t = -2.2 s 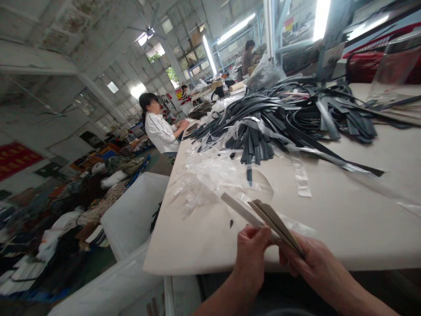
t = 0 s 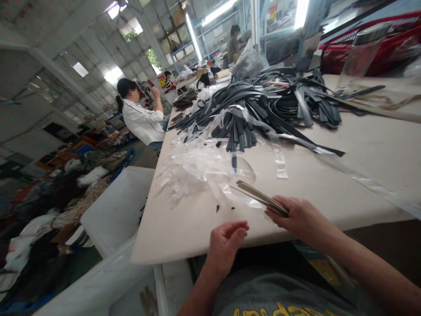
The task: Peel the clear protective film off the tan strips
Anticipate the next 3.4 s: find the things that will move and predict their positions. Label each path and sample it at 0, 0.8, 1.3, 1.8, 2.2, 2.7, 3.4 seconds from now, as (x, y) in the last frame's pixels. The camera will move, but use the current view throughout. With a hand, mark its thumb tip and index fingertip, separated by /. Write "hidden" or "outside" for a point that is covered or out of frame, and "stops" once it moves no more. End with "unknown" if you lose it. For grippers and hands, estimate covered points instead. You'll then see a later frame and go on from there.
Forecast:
bunch of tan strips: (264, 199) (298, 221) (283, 231) (274, 223) (269, 217) (260, 218) (256, 220)
left hand: (239, 225)/(243, 224) (238, 194)/(237, 199) (234, 193)/(234, 200) (245, 197)/(245, 201) (258, 210)/(257, 213) (250, 205)/(254, 203) (242, 206)/(245, 203)
right hand: (268, 212)/(279, 218) (289, 228)/(296, 243) (288, 237)/(288, 234) (277, 227)/(279, 230) (271, 230)/(279, 248) (266, 229)/(269, 242) (262, 232)/(263, 238)

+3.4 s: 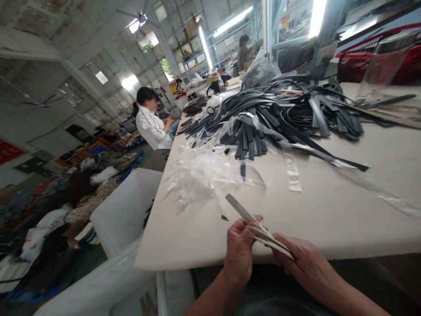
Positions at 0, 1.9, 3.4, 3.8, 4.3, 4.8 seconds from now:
bunch of tan strips: (266, 235) hidden (284, 233) (282, 231) (270, 228) (259, 229)
left hand: (252, 218)/(255, 216) (222, 206)/(222, 210) (231, 198)/(232, 201) (248, 205)/(246, 207) (269, 228)/(270, 227) (245, 214)/(246, 211)

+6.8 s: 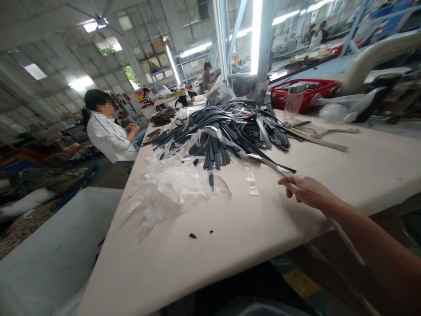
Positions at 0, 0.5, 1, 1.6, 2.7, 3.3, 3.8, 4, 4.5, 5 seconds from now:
bunch of tan strips: (289, 180) (219, 186) (230, 168) (221, 189) (241, 231) (232, 234) (227, 227) (223, 234) (218, 240) (207, 242)
right hand: (281, 181)/(279, 187) (219, 193)/(221, 186) (224, 168)/(230, 175) (220, 201)/(224, 206) (242, 241)/(245, 262) (249, 254)/(254, 280) (240, 252)/(239, 268) (236, 251)/(242, 271) (231, 253)/(238, 270) (220, 252)/(225, 264)

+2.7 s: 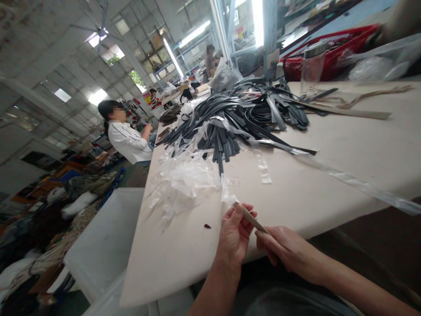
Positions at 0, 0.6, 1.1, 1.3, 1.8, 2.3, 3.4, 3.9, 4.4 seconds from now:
bunch of tan strips: (254, 221) (243, 225) (238, 218) (234, 225) (230, 231) (219, 233) hidden hidden hidden
small clear plastic sleeve: hidden (230, 181) (230, 181) (230, 181) (230, 181) (230, 181) (229, 183) (229, 188) (225, 204)
left hand: (239, 206)/(242, 207) (234, 214)/(235, 209) (239, 219)/(246, 220) (226, 217)/(230, 211) (218, 216)/(224, 213) (210, 232)/(212, 227) unknown
right hand: (255, 231)/(261, 251) (261, 244)/(270, 269) (252, 242)/(255, 258) (248, 242)/(258, 260) (244, 243)/(254, 259) (232, 242)/(240, 254) (237, 184)/(239, 179) (239, 185)/(241, 188) (240, 213)/(246, 218)

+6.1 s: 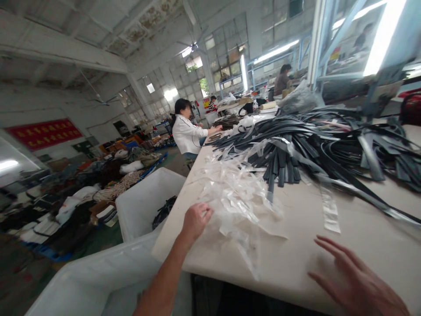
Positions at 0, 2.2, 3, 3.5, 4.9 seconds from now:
pile of clear plastic film: (234, 200) (230, 184) (228, 179) (228, 176) (224, 179)
left hand: (212, 210)/(212, 214) (222, 189)/(223, 193) (229, 177)/(226, 177) (231, 174)/(226, 171) (214, 163)/(215, 161)
right hand: (310, 269)/(312, 242) (248, 184)/(246, 170) (225, 169)/(225, 169) (228, 176)/(229, 172) (233, 179)/(231, 176)

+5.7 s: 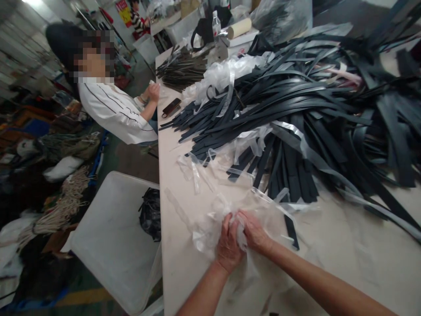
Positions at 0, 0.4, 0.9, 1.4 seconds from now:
left hand: (240, 237)/(234, 221) (238, 227)/(236, 216) (234, 225)/(234, 212) (240, 249)/(220, 215)
right hand: (240, 228)/(232, 218) (286, 275)/(291, 237) (243, 237)/(236, 217) (236, 220)/(229, 214)

